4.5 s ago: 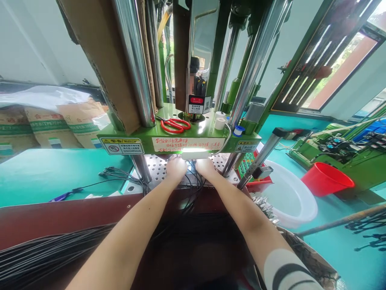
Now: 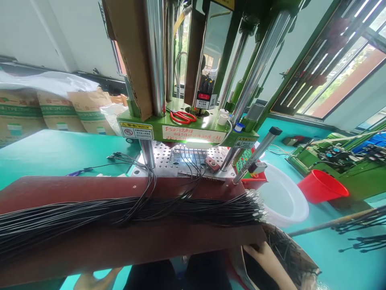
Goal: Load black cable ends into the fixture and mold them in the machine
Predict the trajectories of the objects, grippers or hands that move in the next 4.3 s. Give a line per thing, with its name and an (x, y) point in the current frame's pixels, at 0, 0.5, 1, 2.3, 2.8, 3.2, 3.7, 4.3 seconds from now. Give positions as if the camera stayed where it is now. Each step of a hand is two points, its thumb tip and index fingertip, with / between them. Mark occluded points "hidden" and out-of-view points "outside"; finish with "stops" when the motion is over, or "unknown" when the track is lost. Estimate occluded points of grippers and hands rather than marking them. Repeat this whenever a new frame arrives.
right hand: (248, 244)/(245, 233) (245, 239)/(244, 228) (244, 238)/(243, 227) (244, 242)/(243, 232) (248, 273)/(241, 247) (239, 238)/(225, 216) (238, 212)/(226, 239) (234, 218)/(230, 209)

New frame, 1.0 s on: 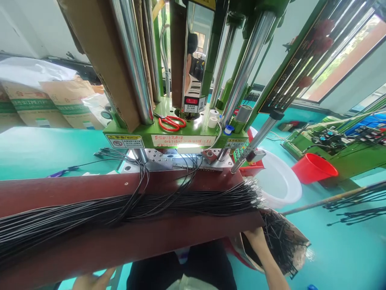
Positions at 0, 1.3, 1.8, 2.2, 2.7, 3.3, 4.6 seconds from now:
bunch of black cables: hidden hidden hidden hidden hidden (216, 201) (226, 232)
left hand: (119, 251)/(110, 253) (174, 268)/(177, 240) (203, 201)/(203, 199) (206, 201)/(201, 196) (204, 192)/(198, 188) (206, 200)/(205, 199) (235, 226)/(234, 235)
right hand: (242, 224)/(241, 213) (242, 228)/(241, 218) (247, 257)/(240, 233) (238, 230)/(223, 208) (236, 202)/(225, 229) (232, 208)/(229, 199) (229, 202)/(210, 189)

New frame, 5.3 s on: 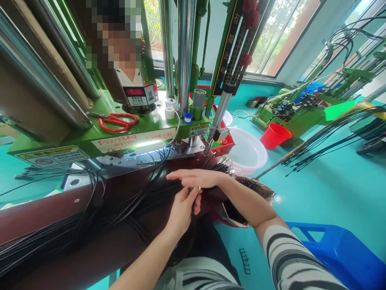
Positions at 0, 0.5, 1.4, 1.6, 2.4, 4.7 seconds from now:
bunch of black cables: (192, 211) (173, 203) (187, 208) (187, 208) (186, 208) (184, 225)
metal fixture bar: hidden (178, 164) (192, 171) (191, 171) (191, 172) (188, 177)
left hand: (198, 185)/(197, 191) (180, 185)/(178, 191) (200, 189)/(195, 193) unknown
right hand: (181, 176)/(168, 172) (192, 167)/(188, 163) (205, 182)/(198, 176) (204, 185)/(199, 176) (206, 186)/(199, 178) (205, 190)/(198, 182)

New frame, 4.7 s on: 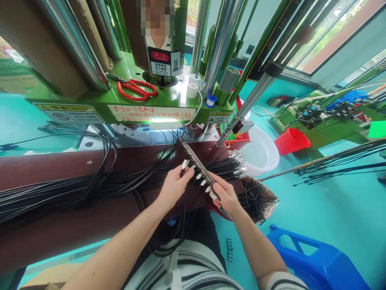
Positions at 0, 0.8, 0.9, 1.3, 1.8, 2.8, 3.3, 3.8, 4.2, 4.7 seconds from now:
bunch of black cables: (186, 211) (187, 211) (186, 211) (186, 210) (184, 211) (184, 213) (195, 190) (192, 182) stops
metal fixture bar: (198, 165) (201, 161) (198, 163) (194, 166) (194, 167) (195, 171) (195, 156) (182, 155) stops
left hand: (195, 170)/(190, 176) (176, 161)/(180, 164) (182, 163)/(184, 168) (188, 168)/(185, 172) (180, 163)/(176, 175) (176, 170)/(176, 171) (153, 160)/(155, 164) (165, 149)/(161, 153) (165, 150)/(161, 157) (165, 151)/(161, 158)
right hand: (214, 183)/(207, 172) (216, 182)/(209, 171) (215, 182)/(208, 172) (212, 185)/(204, 174) (213, 186)/(205, 175) (217, 186)/(210, 176) (209, 159)/(203, 157) (198, 154)/(192, 153) (199, 147)/(195, 148) (200, 148)/(195, 148)

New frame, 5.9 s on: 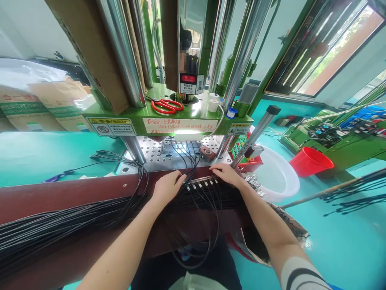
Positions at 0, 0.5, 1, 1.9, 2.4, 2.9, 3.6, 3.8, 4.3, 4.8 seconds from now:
bunch of black cables: (191, 161) (191, 161) (191, 161) (192, 159) (187, 155) (196, 163) (195, 210) (178, 226) (83, 166) (128, 167)
metal fixture bar: (181, 143) (181, 143) (181, 143) (181, 143) hidden hidden (188, 146) (188, 144) (194, 161) (193, 166)
left hand: (185, 176)/(181, 181) (184, 175)/(181, 181) (184, 175)/(181, 181) (188, 154)/(189, 154) (189, 151)/(190, 148) (197, 153)/(203, 155) (205, 206)/(204, 218) (183, 223)/(182, 238) (85, 154)/(85, 159) (122, 173)/(120, 180)
right hand: (215, 169)/(209, 169) (183, 134)/(182, 131) (186, 139)/(183, 139) (220, 165)/(215, 160) unknown

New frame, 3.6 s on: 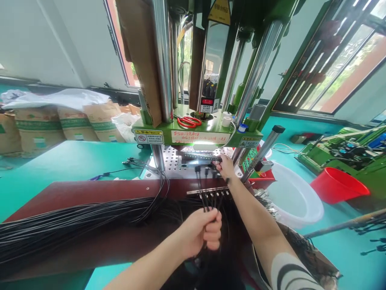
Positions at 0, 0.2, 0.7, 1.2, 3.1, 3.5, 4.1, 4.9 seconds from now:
bunch of black cables: (209, 211) (198, 218) (120, 170) (154, 173) hidden hidden hidden hidden
bunch of black cables: (226, 219) (226, 219) (226, 219) (226, 219) (202, 179) (203, 179) (203, 176) (202, 175)
metal fixture bar: (202, 159) (202, 156) (207, 173) (205, 178) hidden hidden hidden hidden
left hand: (218, 211)/(217, 221) (200, 219)/(199, 232) (123, 161)/(123, 164) (149, 177)/(147, 183) (201, 162)/(201, 165) (190, 159)/(188, 155) (195, 156)/(191, 156) (198, 157)/(199, 159)
right hand: (220, 154)/(220, 156) (221, 156)/(220, 158) (226, 174)/(225, 171) (232, 190)/(223, 187) unknown

